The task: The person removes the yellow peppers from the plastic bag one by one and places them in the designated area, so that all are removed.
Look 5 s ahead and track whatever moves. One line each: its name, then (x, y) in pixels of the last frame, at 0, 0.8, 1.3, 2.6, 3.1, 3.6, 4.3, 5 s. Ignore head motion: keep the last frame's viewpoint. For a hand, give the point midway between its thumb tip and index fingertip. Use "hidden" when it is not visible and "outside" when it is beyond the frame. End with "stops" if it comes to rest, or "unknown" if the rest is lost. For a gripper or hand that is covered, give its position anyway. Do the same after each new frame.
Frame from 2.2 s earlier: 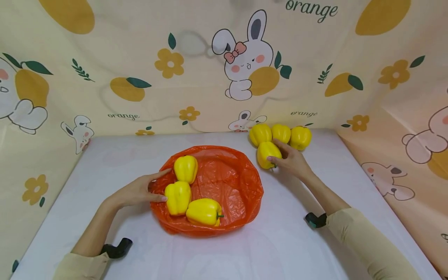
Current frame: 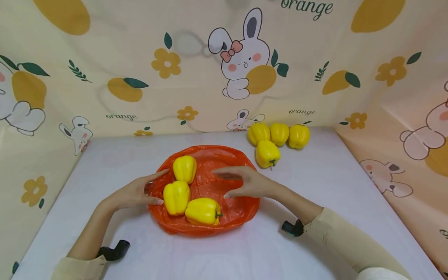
yellow bell pepper: (203, 212) (203, 212) (206, 213) (235, 172) (249, 161) (266, 151) (284, 140) (291, 144)
right hand: (223, 184) (205, 206) (208, 210) (239, 167) (254, 156) (271, 145) (290, 136) (297, 138)

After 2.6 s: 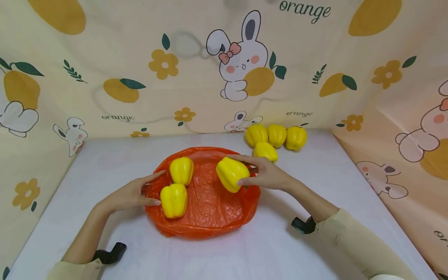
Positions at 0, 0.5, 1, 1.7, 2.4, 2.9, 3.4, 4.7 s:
yellow bell pepper: (232, 173) (247, 162) (264, 152) (282, 141) (289, 146) (286, 153) stops
right hand: (237, 169) (252, 158) (269, 146) (288, 137) (294, 140) (290, 147) (289, 148) (257, 144)

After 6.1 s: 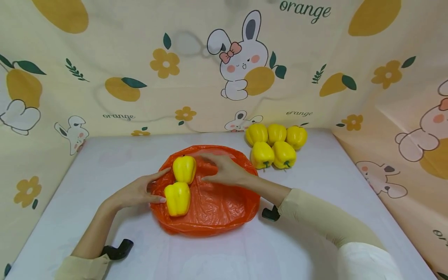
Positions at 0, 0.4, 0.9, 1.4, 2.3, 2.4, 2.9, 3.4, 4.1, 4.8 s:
yellow bell pepper: (184, 170) (184, 170) (184, 168) (189, 168) (210, 164) (214, 162) (238, 156) (257, 151) (284, 142) (302, 142)
right hand: (201, 167) (198, 168) (192, 167) (196, 167) (218, 162) (222, 160) (246, 154) (265, 150) (293, 141) (311, 140)

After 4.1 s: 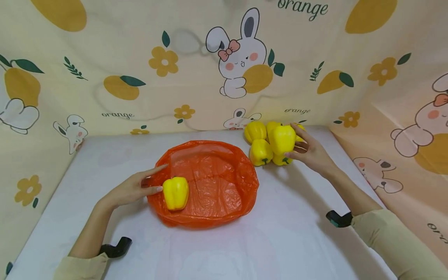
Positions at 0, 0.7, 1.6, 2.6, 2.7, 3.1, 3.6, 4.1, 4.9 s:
yellow bell pepper: (283, 139) (300, 139) (303, 151) stops
right hand: (291, 138) (309, 138) (312, 148) (311, 148) (312, 147) (309, 142) (293, 143) (270, 151) (235, 162)

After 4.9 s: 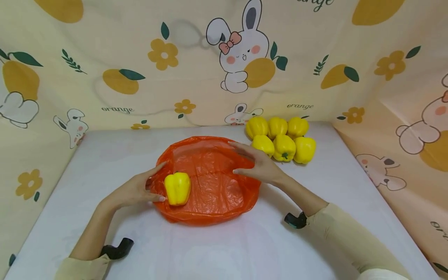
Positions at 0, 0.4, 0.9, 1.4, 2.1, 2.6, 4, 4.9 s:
yellow bell pepper: (177, 189) (177, 189) (177, 189) (176, 188) (186, 180) (207, 171) (263, 163) (273, 172)
right hand: (235, 158) (215, 169) (194, 183) (180, 187) (192, 178) (215, 169) (271, 163) (280, 170)

